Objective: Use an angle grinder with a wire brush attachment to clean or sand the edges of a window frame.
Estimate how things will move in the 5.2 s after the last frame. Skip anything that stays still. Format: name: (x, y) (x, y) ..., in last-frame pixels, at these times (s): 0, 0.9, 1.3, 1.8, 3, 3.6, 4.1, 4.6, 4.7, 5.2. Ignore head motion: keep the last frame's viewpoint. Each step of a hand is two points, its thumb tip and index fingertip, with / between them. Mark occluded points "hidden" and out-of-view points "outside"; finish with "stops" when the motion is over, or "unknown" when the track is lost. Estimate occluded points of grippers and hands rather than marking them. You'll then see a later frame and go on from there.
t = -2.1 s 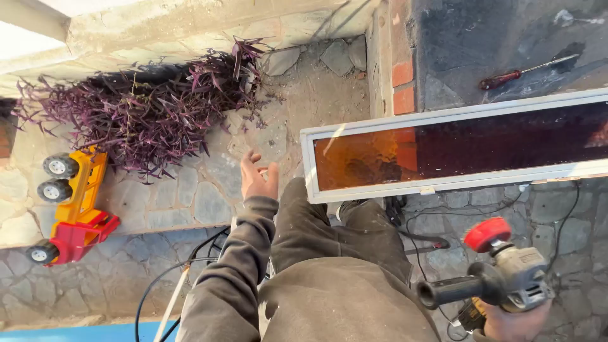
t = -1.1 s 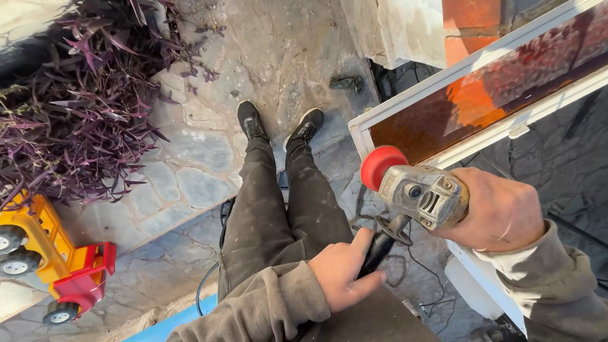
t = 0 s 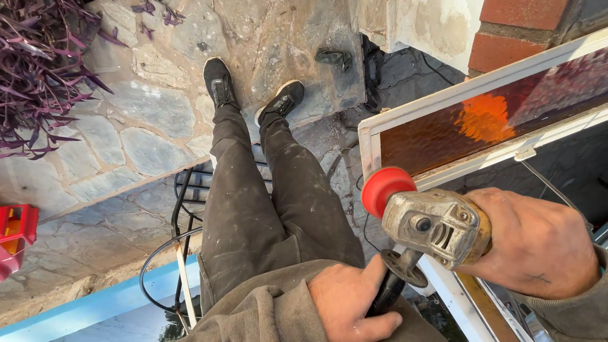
angle grinder with red wire cup brush: (432, 225) (438, 224) (437, 223) (431, 240) (428, 246) (426, 250) (425, 248) (422, 249) (423, 247) (424, 244)
left hand: (393, 322)/(371, 277) (404, 324)/(380, 280) (409, 329)/(385, 283) (404, 334)/(377, 291) (396, 336)/(375, 297) (392, 335)/(368, 299) (393, 330)/(365, 299) (396, 329)/(369, 299) (394, 321)/(371, 290) (395, 324)/(370, 293)
right hand: (445, 245)/(475, 196) (452, 257)/(470, 200) (457, 260)/(469, 200) (445, 259)/(462, 212) (440, 271)/(450, 226) (436, 275)/(453, 231) (433, 272)/(449, 230) (433, 268)/(449, 221) (434, 265)/(448, 221) (437, 263)/(450, 218)

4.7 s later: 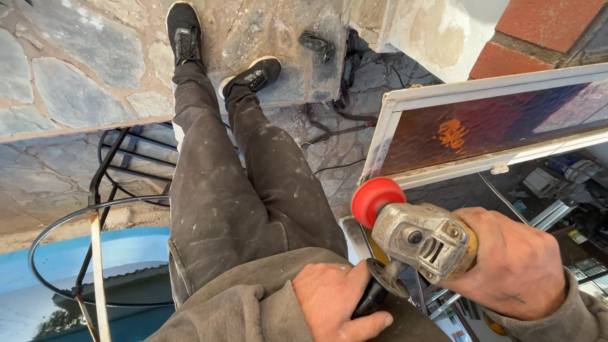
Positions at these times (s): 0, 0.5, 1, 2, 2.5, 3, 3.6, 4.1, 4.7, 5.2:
angle grinder with red wire cup brush: (422, 240) (423, 237) (433, 220) (438, 226) (435, 223) (438, 217) (443, 204) (454, 187) (454, 195) (430, 224)
left hand: (382, 318)/(353, 283) (385, 321)/(353, 286) (381, 302)/(358, 270) (399, 291)/(378, 246) (398, 283)/(377, 245) (397, 280)/(385, 234) (393, 268)/(385, 226) (396, 256)/(386, 210) (398, 261)/(391, 215) (391, 288)/(377, 247)
right hand: (428, 260)/(455, 215) (431, 258)/(457, 212) (433, 245)/(466, 196) unknown

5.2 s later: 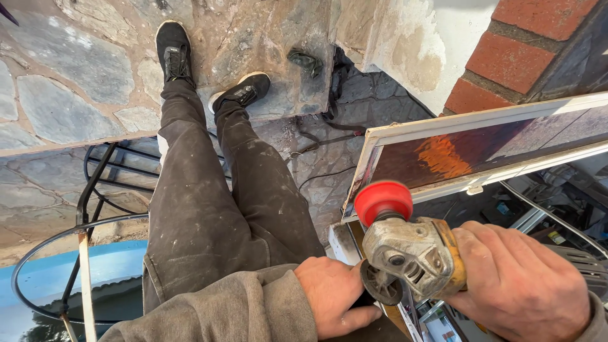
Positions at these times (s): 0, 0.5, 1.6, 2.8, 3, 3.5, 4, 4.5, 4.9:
angle grinder with red wire cup brush: (409, 255) (429, 243) (422, 237) (441, 217) (448, 212) (457, 203) (458, 198) (450, 208) (430, 219)
left hand: (374, 315)/(362, 274) (393, 322)/(369, 275) (398, 338)/(355, 307) (401, 323)/(362, 291) (401, 316)/(365, 285) (405, 310)/(367, 281) (407, 317)/(366, 286) (399, 327)/(357, 286) (388, 330)/(338, 291)
right hand: (443, 270)/(463, 231) (446, 255)/(474, 209) (448, 261)/(465, 198) (467, 251)/(483, 179) (460, 250)/(482, 179) (468, 244)/(492, 170) (466, 244)/(496, 171) (456, 253)/(476, 180) (444, 263)/(461, 193)

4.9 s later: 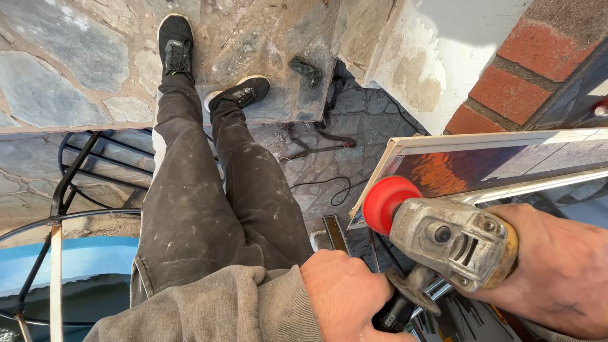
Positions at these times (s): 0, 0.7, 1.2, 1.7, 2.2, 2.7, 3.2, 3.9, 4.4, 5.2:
angle grinder with red wire cup brush: (448, 237) (462, 235) (442, 233) (431, 292) (403, 271) (419, 237) (406, 222) (399, 231) (424, 218) (412, 217)
left hand: (409, 341)/(356, 301) (395, 317)/(350, 286) (382, 316)/(339, 290) outside/(322, 318) (406, 336)/(375, 272) (487, 240)/(460, 203) (468, 212)/(447, 179) (467, 220)/(437, 197) (485, 209)/(441, 188) (494, 207)/(445, 177)
right hand: (456, 279)/(476, 215) (447, 291)/(501, 236) (428, 286)/(480, 236) (388, 308)/(453, 287) (391, 291)/(421, 274) (416, 245)/(412, 258) (398, 251)/(389, 260) (390, 249)/(381, 258) (429, 242)/(396, 259) (421, 242)/(404, 254)

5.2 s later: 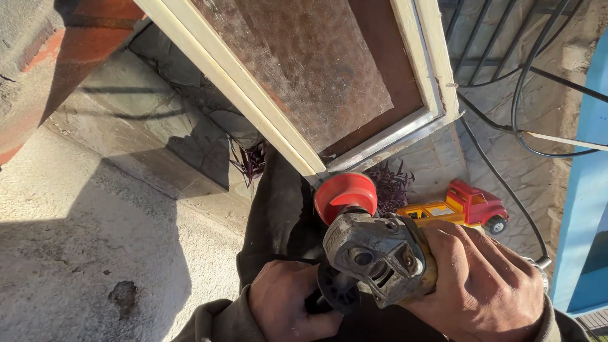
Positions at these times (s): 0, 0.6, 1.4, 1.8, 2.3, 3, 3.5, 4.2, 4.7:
angle grinder with red wire cup brush: (374, 254) (405, 238) (390, 246) (424, 231) (406, 245) (432, 194) (409, 186) (436, 176) (350, 234)
left hand: (333, 318)/(334, 289) (349, 304)/(344, 274) (372, 294)/(363, 277) (385, 295)/(368, 279) (377, 293)/(364, 272) (399, 275)/(377, 245) (413, 290)/(379, 247) (453, 283)/(423, 242) (352, 341)/(334, 296)
right hand: (385, 276)/(426, 230) (387, 261)/(448, 220) (417, 266)/(457, 221) (426, 262)/(477, 216) (435, 261)/(482, 214) (389, 219)/(423, 175) (375, 214)/(397, 162) (374, 196)/(411, 168) (329, 256)/(345, 212)

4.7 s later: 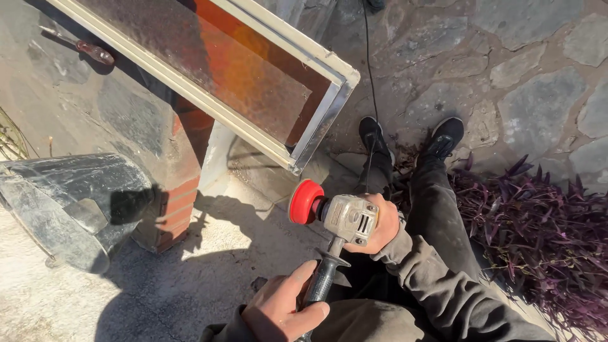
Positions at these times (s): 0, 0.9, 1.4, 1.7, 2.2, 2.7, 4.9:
angle grinder with red wire cup brush: (348, 219) (368, 203) (329, 238) (317, 238) (298, 223) (299, 215) (308, 200)
left hand: (322, 308)/(318, 268) (327, 289)/(326, 259) (299, 323)/(304, 290) (305, 292)/(307, 259) (274, 266)/(287, 240) (256, 260)/(273, 239) unknown
right hand: (342, 244)/(358, 203) (350, 234)/(358, 202) (327, 253)/(342, 220) (328, 254)/(331, 209) (303, 236)/(306, 194) (306, 237)/(314, 196) (290, 248)/(312, 198)

